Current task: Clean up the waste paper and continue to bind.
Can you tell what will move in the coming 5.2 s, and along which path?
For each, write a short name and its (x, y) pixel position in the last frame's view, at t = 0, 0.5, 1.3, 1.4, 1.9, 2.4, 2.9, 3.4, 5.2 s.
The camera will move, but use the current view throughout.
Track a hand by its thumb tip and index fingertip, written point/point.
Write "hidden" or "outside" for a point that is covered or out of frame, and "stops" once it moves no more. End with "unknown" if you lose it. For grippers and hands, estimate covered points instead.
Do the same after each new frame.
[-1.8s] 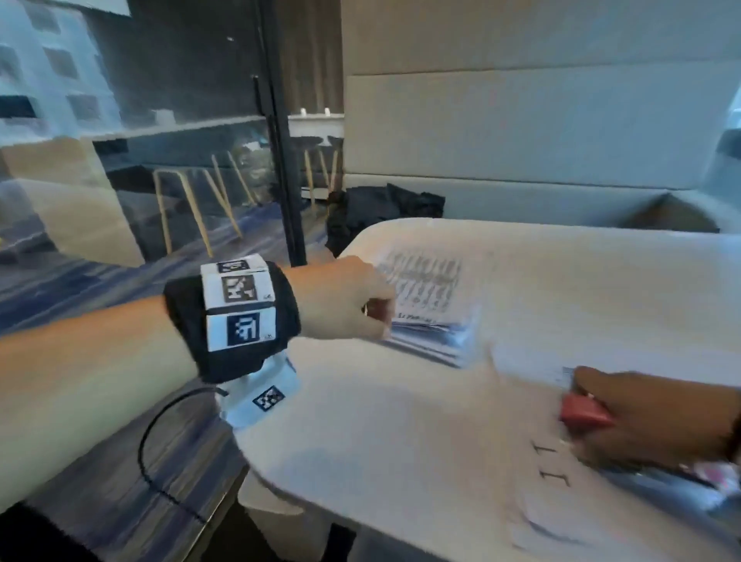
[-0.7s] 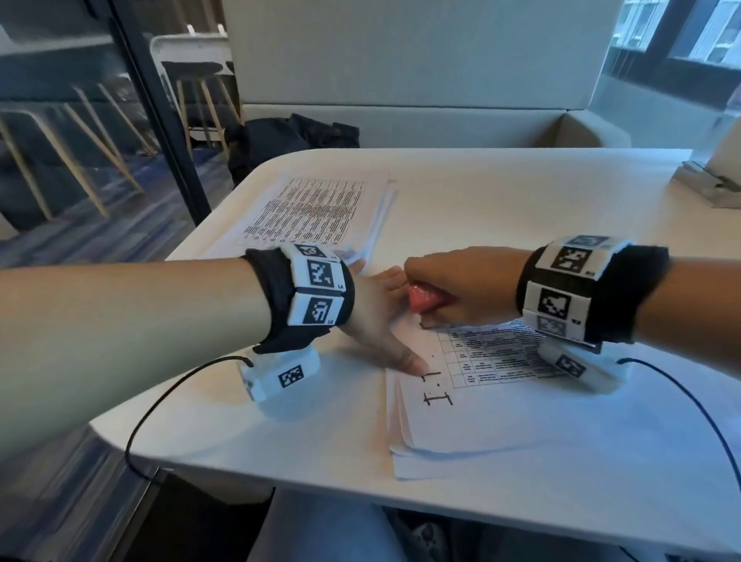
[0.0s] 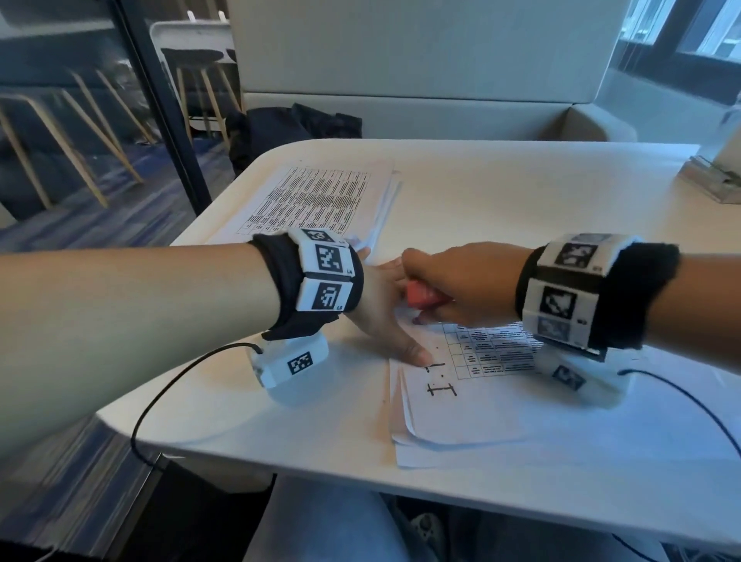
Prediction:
red stapler: (438, 298) (478, 299) (505, 301) (511, 304) (498, 320) (493, 321) hidden hidden hidden
left hand: (435, 357)/(441, 292) (429, 358)/(430, 264) (420, 362)/(401, 299) (416, 344)/(406, 299) (423, 322)/(416, 318) (427, 308)/(423, 316) unknown
right hand: (414, 318)/(415, 283) (420, 305)/(435, 283) (433, 297)/(454, 280) (440, 306)/(459, 287) (456, 356)/(461, 302) (452, 358)/(462, 304) unknown

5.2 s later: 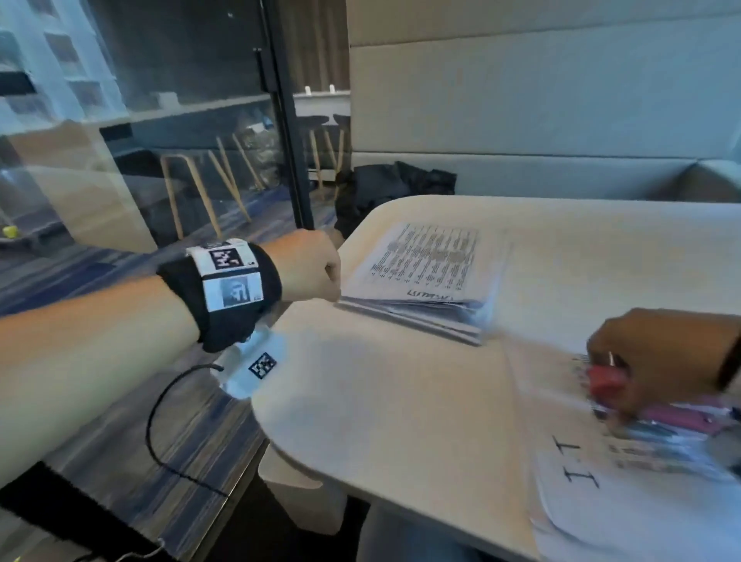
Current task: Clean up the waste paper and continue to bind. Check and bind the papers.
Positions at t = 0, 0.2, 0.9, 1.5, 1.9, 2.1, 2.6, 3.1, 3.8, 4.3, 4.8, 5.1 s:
red stapler: hidden (660, 407) (696, 421) (698, 425) (704, 429) (700, 425) (708, 432) (710, 424) outside hidden hidden hidden
printed sheets marked I.T: (637, 461) (637, 461) (637, 461) (665, 456) (670, 455) (665, 452) (666, 458) (666, 452) (609, 254) (638, 219) (671, 184) (669, 198)

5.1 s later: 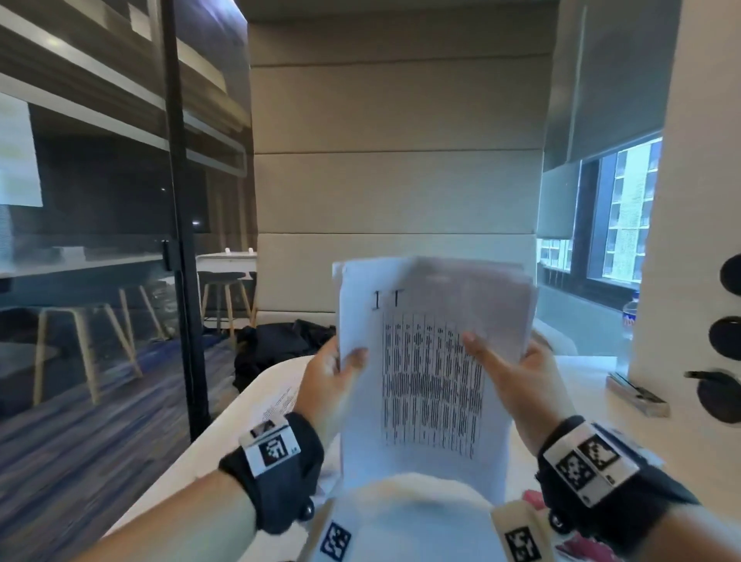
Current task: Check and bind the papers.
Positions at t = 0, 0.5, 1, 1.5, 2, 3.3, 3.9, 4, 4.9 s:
red stapler: (573, 535) (573, 535) (573, 535) (573, 535) (560, 432) (519, 297) (474, 517) (466, 524) (419, 512)
printed sheets marked I.T: (431, 380) (442, 414) (439, 389) (435, 412) (436, 427) (459, 461) (310, 359) (312, 378) (307, 424)
left hand: (372, 344)/(373, 336) (390, 348)/(388, 332) (381, 340)/(386, 334) (388, 411)/(386, 411) (380, 407)/(383, 411) (399, 409)/(406, 439) (263, 360)/(250, 359) (265, 376)/(255, 375) (273, 441)/(266, 389)
right hand: (465, 337)/(470, 338) (482, 332)/(488, 328) (480, 319)/(483, 330) (468, 458)/(476, 442) (534, 390)/(549, 424) (516, 251)/(516, 270) (474, 499)/(492, 515) (470, 512)/(483, 527) (430, 492)/(453, 508)

